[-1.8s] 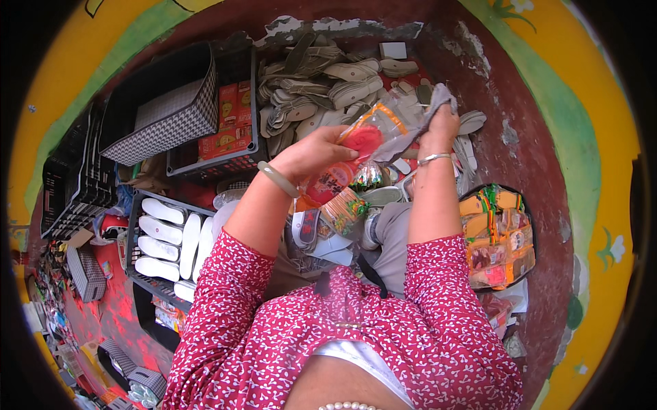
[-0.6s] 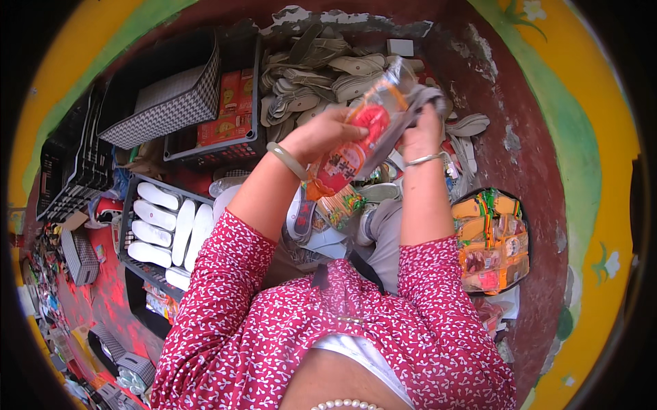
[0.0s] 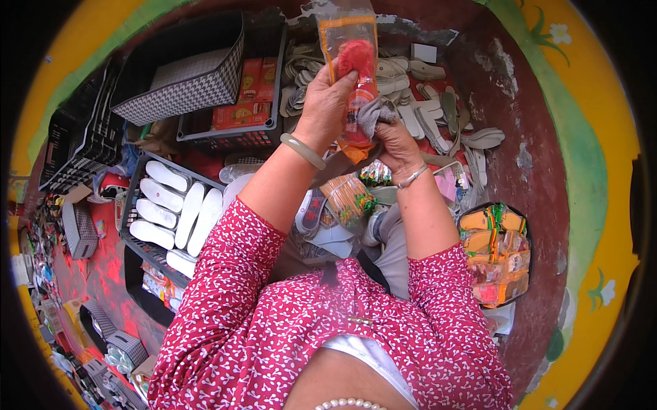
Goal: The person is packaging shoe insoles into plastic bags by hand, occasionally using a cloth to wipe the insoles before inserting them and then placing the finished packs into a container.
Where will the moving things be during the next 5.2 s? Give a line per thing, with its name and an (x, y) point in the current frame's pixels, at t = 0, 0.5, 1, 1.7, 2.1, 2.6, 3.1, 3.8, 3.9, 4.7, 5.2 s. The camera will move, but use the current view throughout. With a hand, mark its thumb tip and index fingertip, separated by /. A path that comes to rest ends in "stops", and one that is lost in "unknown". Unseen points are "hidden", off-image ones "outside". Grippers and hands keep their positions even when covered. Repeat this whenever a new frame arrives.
red insoles in clear and orange plastic bag: (354, 77) (323, 63) (305, 62) (308, 52) (393, 86) (376, 124) (384, 140) (361, 115) (360, 115) (373, 141) (368, 145)
grey cloth: (376, 115) (370, 120) (373, 123) (363, 108) (430, 107) (400, 117) (421, 117) (436, 109) (423, 109) (409, 129) (443, 133)
left hand: (354, 71)/(356, 56) (321, 61)/(321, 47) (291, 53)/(290, 42) (315, 59)/(313, 42) (391, 117)/(389, 116) (389, 135)/(389, 113) (392, 151)/(397, 133) (375, 114)/(377, 96) (376, 112)/(377, 93) (382, 151)/(390, 134) (378, 151)/(385, 137)
right hand: (368, 120)/(360, 108) (364, 132)/(358, 123) (368, 142)/(362, 134) (377, 91)/(356, 79) (428, 99)/(433, 91) (401, 104)/(399, 94) (428, 108)/(432, 106) (463, 102)/(443, 94) (447, 103)/(428, 95) (420, 106)/(419, 98) (470, 109)/(465, 108)

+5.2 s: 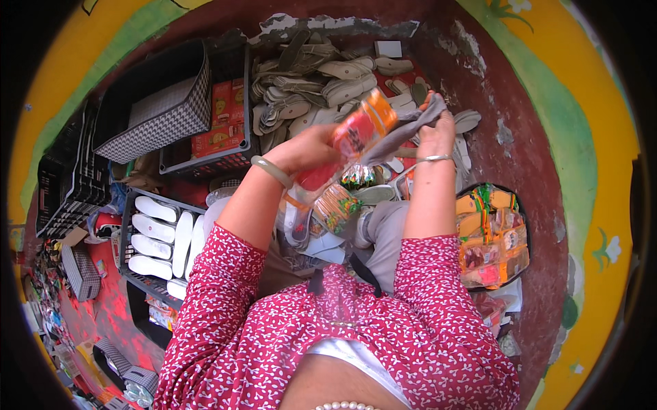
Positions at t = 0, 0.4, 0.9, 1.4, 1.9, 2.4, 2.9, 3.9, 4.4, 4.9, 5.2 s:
red insoles in clear and orange plastic bag: (337, 151) (328, 123) (346, 167) (321, 114) (326, 129) (270, 94) (286, 83) (304, 97) (319, 113) (324, 87) (336, 136)
grey cloth: (413, 125) (392, 102) (363, 96) (387, 106) (320, 107) (327, 148) (323, 159) (405, 145) (348, 100) (309, 130) (342, 106)
left hand: (347, 155)/(353, 140) (339, 117)/(340, 97) (354, 162)/(371, 137) (316, 96)/(322, 82) (313, 94)/(328, 90) (233, 79)/(243, 66) (252, 72)/(266, 62) (298, 89)/(305, 63) (303, 99)/(323, 80) (291, 84)/(331, 79) (322, 94)/(347, 89)
right hand: (436, 96)/(431, 96) (422, 89)/(408, 80) (356, 95)/(362, 73) (410, 87)/(396, 82) (315, 120)/(323, 86) (341, 136)/(327, 120) (327, 121)/(321, 112) (409, 104)/(405, 97) (372, 121)/(371, 81) (309, 138)/(308, 104) (345, 106)/(352, 76)

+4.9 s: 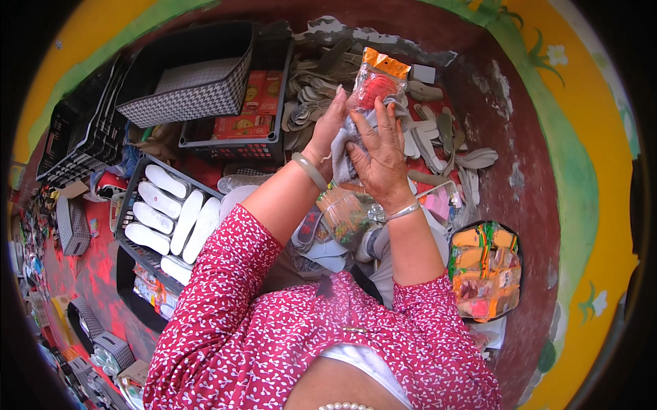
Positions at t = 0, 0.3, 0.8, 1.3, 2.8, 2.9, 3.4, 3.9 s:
red insoles in clear and orange plastic bag: (374, 100) (375, 150) (364, 157) (366, 177) (370, 185) (370, 185) (359, 148) (364, 176)
grey cloth: (351, 138) (386, 123) (395, 124) (370, 139) (420, 130) (420, 130) (449, 134) (420, 130)
left hand: (342, 89)/(380, 94) (372, 107)/(393, 107) (384, 150)/(395, 104) (393, 142)/(402, 127) (381, 178)/(411, 143) (381, 178)/(412, 144) (360, 141)/(379, 94) (381, 164)/(404, 122)
right hand: (349, 146)/(356, 113) (388, 123)/(403, 97) (406, 122)/(414, 102) (375, 129)/(393, 102) (432, 115)/(426, 120) (433, 114)/(428, 119) (473, 130)/(457, 112) (425, 124)/(428, 111)

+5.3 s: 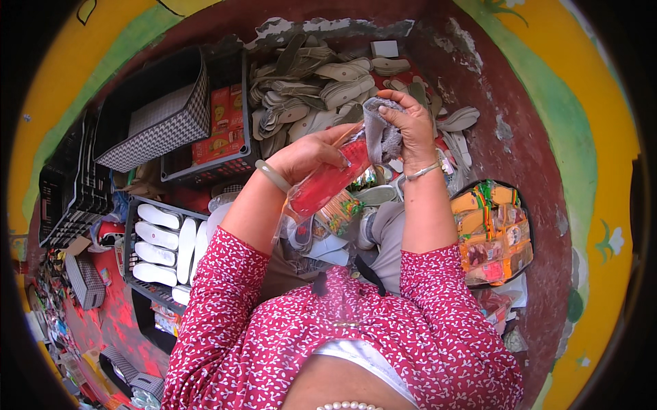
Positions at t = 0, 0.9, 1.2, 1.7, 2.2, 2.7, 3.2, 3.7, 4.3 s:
red insoles in clear and orange plastic bag: (331, 176) (336, 143) (310, 131) (265, 107) (277, 100) (363, 135) (334, 165) (338, 148) (327, 161)
grey cloth: (380, 128) (374, 99) (310, 111) (337, 175) (333, 169) (387, 161) (392, 157) (379, 154) (409, 115)
left hand: (344, 167)/(367, 132) (333, 116)/(343, 101) (300, 102)/(315, 98) (226, 86)/(241, 68) (243, 85)/(257, 70) (306, 102)/(312, 84) (341, 144)/(343, 139) (331, 113)/(332, 103) (319, 98)/(328, 76)
right hand: (381, 110)/(381, 94) (390, 90)/(391, 74) (314, 131)/(302, 114) (334, 166)/(316, 163) (337, 123)/(321, 135) (394, 127)/(384, 140) (405, 116)/(381, 126) (377, 113)/(369, 119) (447, 90)/(425, 85)

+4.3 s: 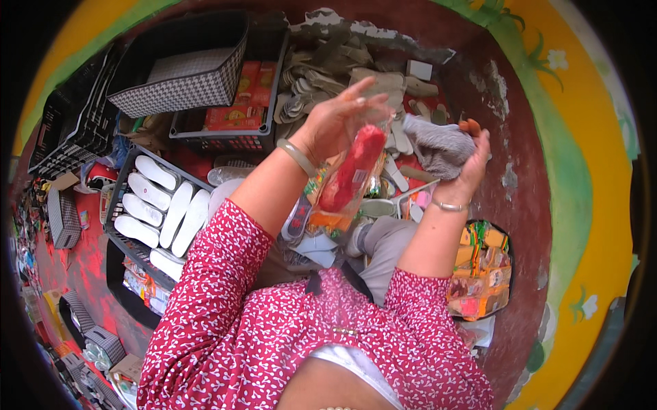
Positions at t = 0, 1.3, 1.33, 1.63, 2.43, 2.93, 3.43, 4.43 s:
red insoles in clear and orange plastic bag: (353, 166) (355, 160) (354, 162) (359, 165) (357, 164) (370, 166) (366, 170) (378, 150)
grey cloth: (439, 146) (448, 142) (444, 142) (374, 153) (410, 133) (426, 142) (462, 155) (414, 170)
left hand: (366, 104)/(376, 86) (357, 119)/(378, 82) (363, 122)/(382, 86) (388, 173)/(399, 162) (372, 110)/(388, 101) (387, 161)/(394, 143) (376, 163)/(381, 159) (369, 107)/(380, 99)
right hand: (481, 133)/(462, 123) (472, 131)/(466, 118) (465, 132)/(464, 116) (380, 130)/(386, 122) (437, 125)/(414, 104) (435, 124)/(435, 123) (489, 143)/(479, 141) (412, 129)/(406, 118)

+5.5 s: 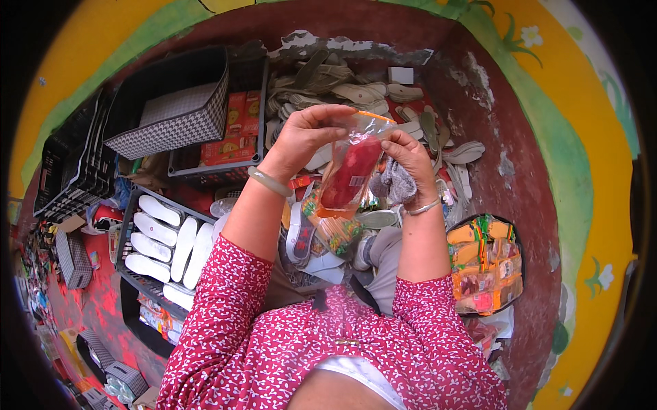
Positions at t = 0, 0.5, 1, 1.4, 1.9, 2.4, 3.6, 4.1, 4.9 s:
red insoles in clear and orange plastic bag: (353, 166) (348, 178) (375, 160) (374, 166) (395, 136) (404, 133) (397, 115) (329, 129) (357, 148)
grey cloth: (395, 181) (392, 182) (426, 172) (426, 170) (435, 166) (438, 166) (426, 168) (373, 203) (431, 141)
left hand: (343, 133)/(353, 111) (343, 131)/(355, 109) (359, 137)/(372, 138) (365, 159)/(382, 146) (332, 108)/(376, 121) (350, 124)/(363, 131) (313, 103)/(323, 106) (311, 93)/(341, 94) (367, 147)/(362, 104)
right hand: (386, 144)/(383, 139) (380, 144)/(376, 142) (427, 133)/(419, 130) (424, 131)/(415, 129) (448, 137)/(442, 139) (455, 140)/(451, 140) (448, 132)/(441, 124) (359, 178)/(346, 164) (469, 138)/(451, 117)

